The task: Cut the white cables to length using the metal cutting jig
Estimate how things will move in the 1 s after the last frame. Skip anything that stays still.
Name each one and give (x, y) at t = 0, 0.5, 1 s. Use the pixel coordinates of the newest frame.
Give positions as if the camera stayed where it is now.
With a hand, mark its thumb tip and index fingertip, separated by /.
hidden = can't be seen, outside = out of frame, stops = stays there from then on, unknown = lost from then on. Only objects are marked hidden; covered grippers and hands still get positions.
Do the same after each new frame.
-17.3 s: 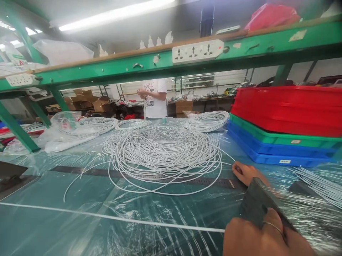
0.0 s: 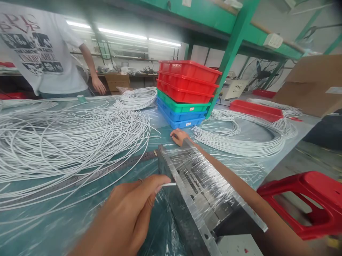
left hand: (152, 191)/(169, 181) (157, 185)/(170, 185) (163, 184)/(172, 192)

